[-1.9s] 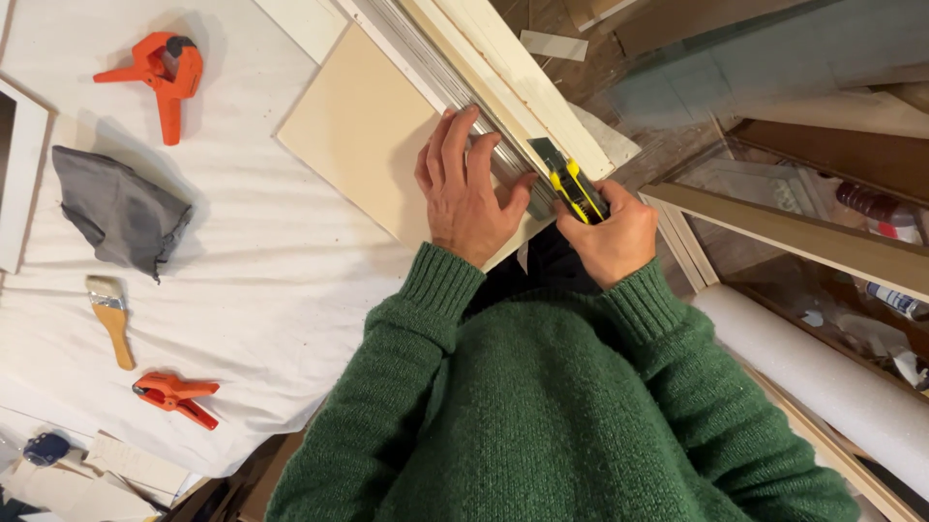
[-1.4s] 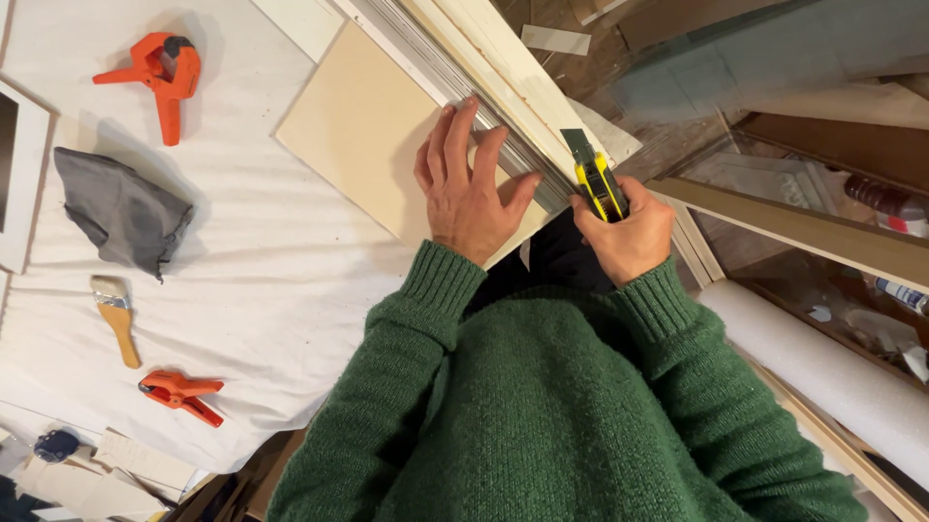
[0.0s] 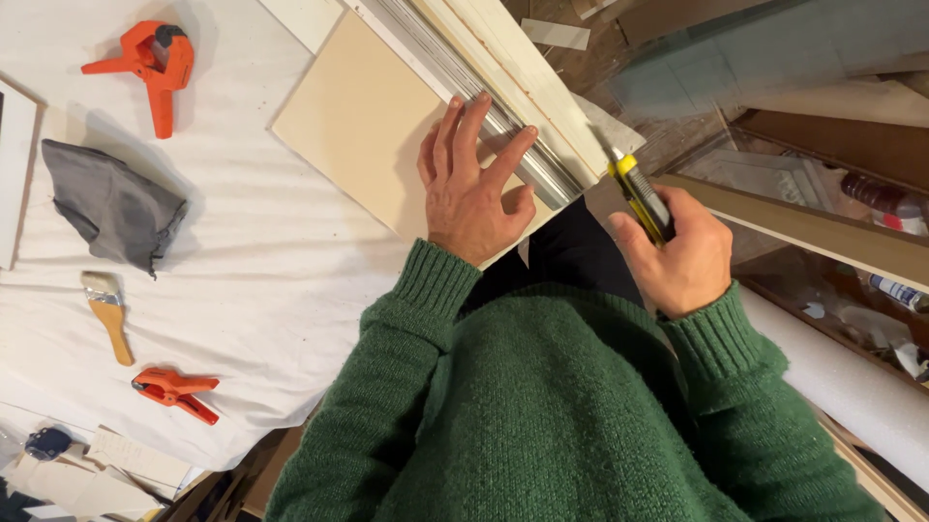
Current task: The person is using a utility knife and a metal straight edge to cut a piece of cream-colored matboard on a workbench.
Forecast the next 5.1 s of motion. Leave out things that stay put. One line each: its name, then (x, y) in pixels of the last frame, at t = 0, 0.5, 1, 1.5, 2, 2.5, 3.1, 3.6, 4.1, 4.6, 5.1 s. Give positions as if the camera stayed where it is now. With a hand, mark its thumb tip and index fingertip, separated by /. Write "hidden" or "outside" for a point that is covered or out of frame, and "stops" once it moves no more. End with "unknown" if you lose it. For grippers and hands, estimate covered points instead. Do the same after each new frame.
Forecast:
yellow and black utility knife: (637, 191) (587, 172) (621, 164) (618, 205) (620, 204) (621, 198) (475, 53) (461, 50) (458, 52) (458, 51) (583, 160)
left hand: (525, 188)/(533, 133) (527, 194)/(532, 133) (524, 191)/(529, 130) (518, 187)/(514, 118) (521, 184)/(511, 116) (529, 186)/(505, 114) (535, 183)/(469, 104) stops
right hand: (621, 214)/(647, 188) (572, 189)/(603, 173) (604, 196)/(639, 172) (628, 227)/(634, 190) (630, 221)/(634, 188) (632, 220)/(638, 186) (499, 82)/(498, 37) (485, 79)/(480, 33) (481, 80)/(477, 36) (482, 77)/(478, 34) (598, 188)/(603, 149)

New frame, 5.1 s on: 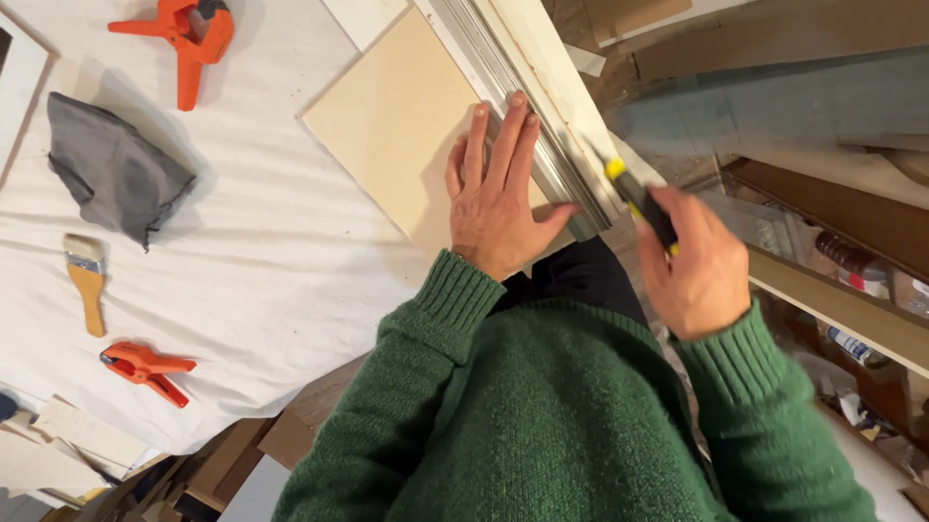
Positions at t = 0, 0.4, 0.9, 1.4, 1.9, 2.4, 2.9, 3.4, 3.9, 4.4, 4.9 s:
yellow and black utility knife: (636, 196) (651, 244) (651, 247) (651, 248) (651, 246) (672, 209) (548, 62) (535, 65) (538, 65) (689, 168) (649, 247)
left hand: (576, 212)/(530, 119) (575, 216)/(533, 118) (562, 214)/(537, 120) (560, 213)/(537, 122) (555, 209)/(538, 124) (560, 211)/(539, 125) (574, 214)/(536, 122) (580, 213)/(534, 122) (574, 211)/(533, 126) (578, 190)/(519, 123) (586, 212)/(516, 111)
right hand: (646, 226)/(659, 189) (661, 271)/(671, 238) (661, 272)/(669, 238) (661, 273)/(671, 238) (660, 272)/(669, 237) (678, 233)/(692, 200) (563, 96)/(573, 49) (554, 98)/(560, 53) (558, 94)/(565, 55) (685, 196)/(712, 162) (658, 274)/(665, 233)

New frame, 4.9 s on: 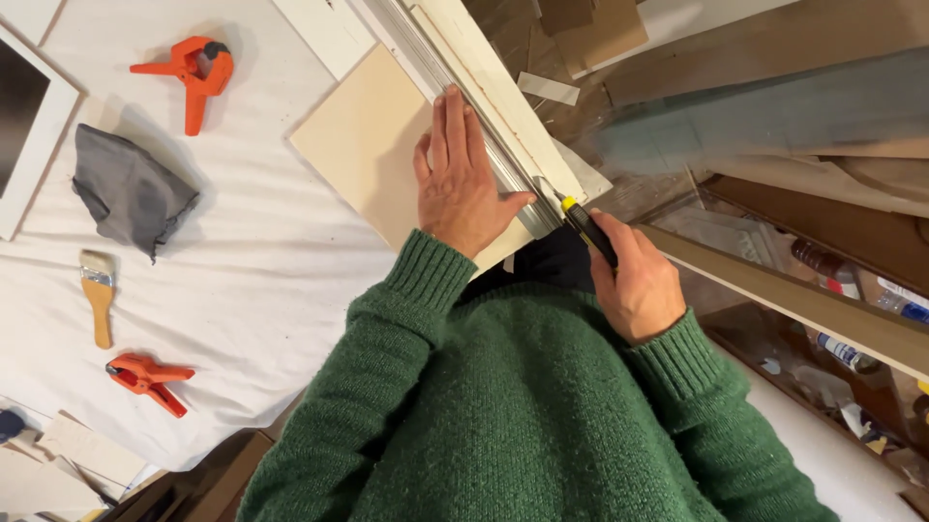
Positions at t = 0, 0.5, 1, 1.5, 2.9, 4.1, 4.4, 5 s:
yellow and black utility knife: (585, 226) (583, 229) (652, 203) (499, 89) (598, 237) (472, 55) (523, 135) (659, 250)
left hand: (532, 201)/(462, 108) (531, 197)/(459, 107) (526, 186)/(458, 112) (536, 199)/(450, 97) (534, 172)/(446, 74) (540, 179)/(459, 72) (540, 180)/(453, 72) (535, 178)/(449, 73)
right hand: (595, 251)/(597, 212) (600, 258)/(593, 215) (655, 227)/(669, 183) (524, 124)/(501, 64) (612, 257)/(593, 223) (492, 78)/(469, 32) (541, 153)/(517, 115) (661, 276)/(663, 228)

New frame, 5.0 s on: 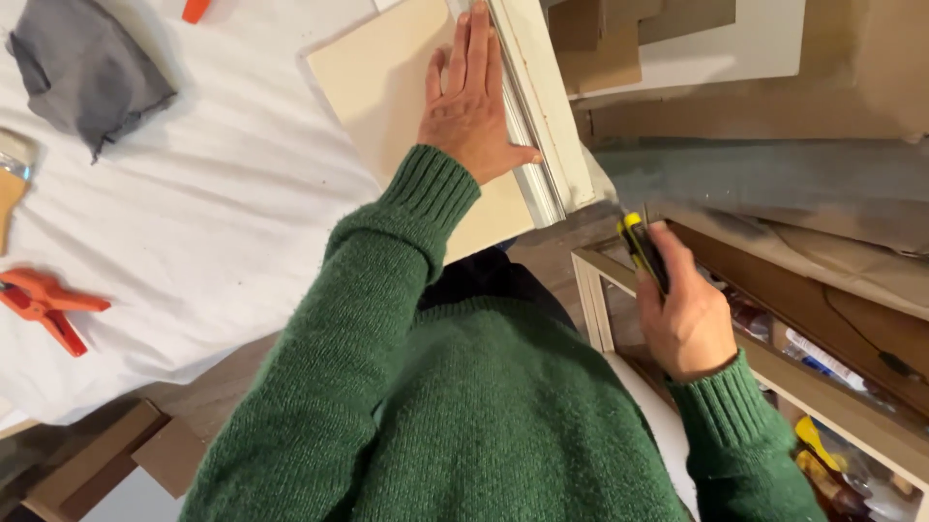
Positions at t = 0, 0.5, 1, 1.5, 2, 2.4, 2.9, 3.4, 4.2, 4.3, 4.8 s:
yellow and black utility knife: (644, 251) (651, 257) (648, 262) (644, 260) (641, 260) (636, 261) (631, 264) (637, 283) (641, 197) (577, 133) (204, 98)
left hand: (537, 159)/(481, 27) (544, 162)/(491, 25) (542, 161)/(490, 26) (540, 160)/(492, 25) (539, 158)/(495, 22) (538, 160)/(496, 21) (537, 159)/(500, 18) (534, 159)/(496, 20) (546, 163)/(496, 25) (546, 152)/(499, 25) (561, 137)/(515, 14)
right hand: (641, 277)/(653, 230) (653, 271)/(664, 249) (651, 277)/(662, 256) (651, 273)/(661, 253) (649, 271)/(661, 250) (646, 273)/(656, 254) (642, 276)/(652, 257) (641, 283)/(654, 277) (646, 205)/(655, 180) (578, 149)/(600, 100) (234, 118)/(210, 65)

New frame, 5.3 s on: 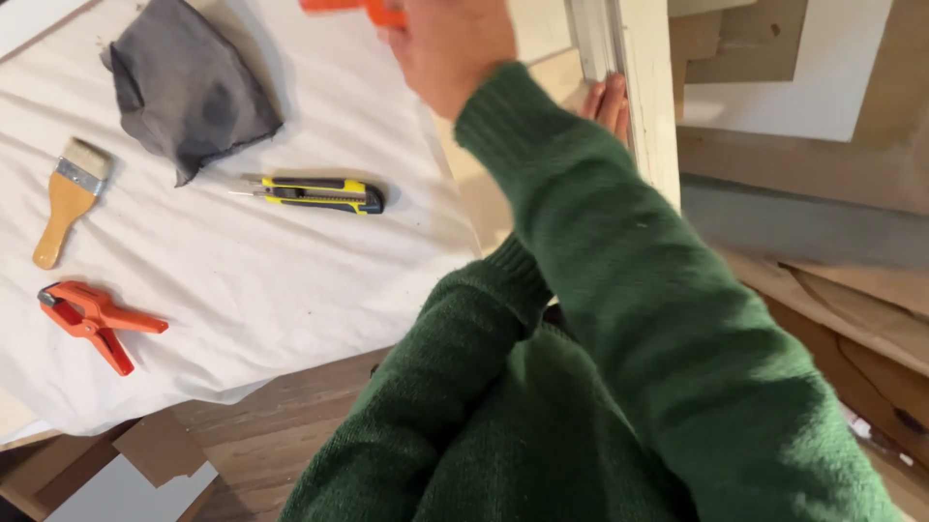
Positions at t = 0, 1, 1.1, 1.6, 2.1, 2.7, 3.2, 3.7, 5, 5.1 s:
yellow and black utility knife: (316, 194) (316, 194) (316, 194) (316, 194) (316, 194) (316, 194) (316, 194) (327, 244) (653, 74) (654, 78)
orange spring clamp: (374, 7) (656, 399) (660, 406) (622, 315) (620, 293) (619, 282) (647, 301) stops
left hand: (600, 148)/(616, 95) (628, 215)/(599, 92) (628, 216)/(598, 93) (630, 217)/(606, 95) (629, 218)/(603, 95) (629, 217)/(605, 92) (613, 197)/(595, 94) (612, 198)/(588, 124) (631, 201)/(611, 73) (631, 202)/(611, 74)
right hand: (402, 32)/(417, 12) (642, 417)/(621, 379) (642, 424)/(616, 386) (609, 326)/(620, 323) (613, 300)/(627, 301) (613, 292)/(627, 295) (511, 310)/(515, 288) (362, 248)/(352, 209) (650, 105)/(657, 54) (651, 105)/(658, 54)

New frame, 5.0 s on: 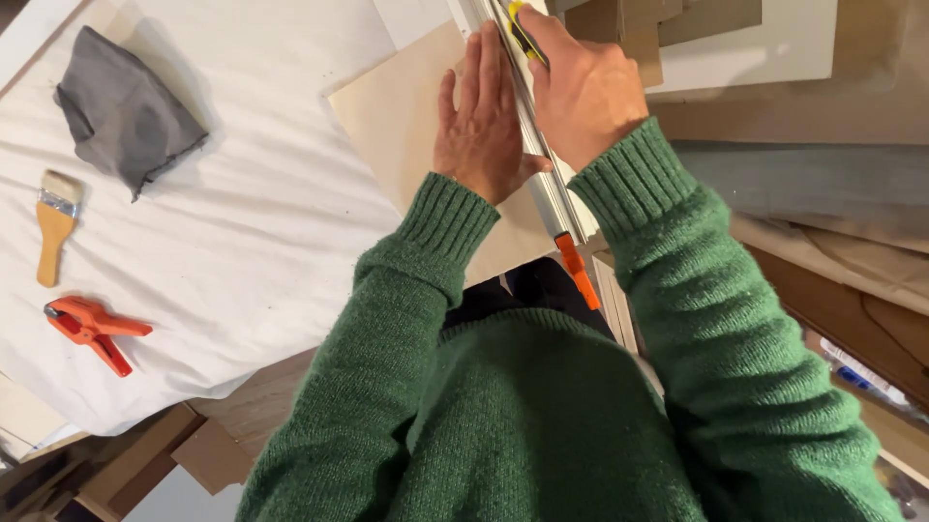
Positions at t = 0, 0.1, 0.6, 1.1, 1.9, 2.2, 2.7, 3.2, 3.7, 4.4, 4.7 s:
yellow and black utility knife: (527, 33) (528, 38) (610, 232) (681, 274) (534, 43) (570, 135) (678, 270) (534, 41) (563, 114) (600, 132) (541, 33)
right hand: (534, 66)/(526, 11) (534, 67)/(527, 11) (612, 249)/(603, 213) (667, 281)/(683, 270) (541, 70)/(533, 24) (583, 155)/(572, 120) (670, 294)/(678, 245) (539, 72)/(533, 13) (577, 127)/(564, 96) (600, 157)/(601, 107) (549, 59)/(543, 5)

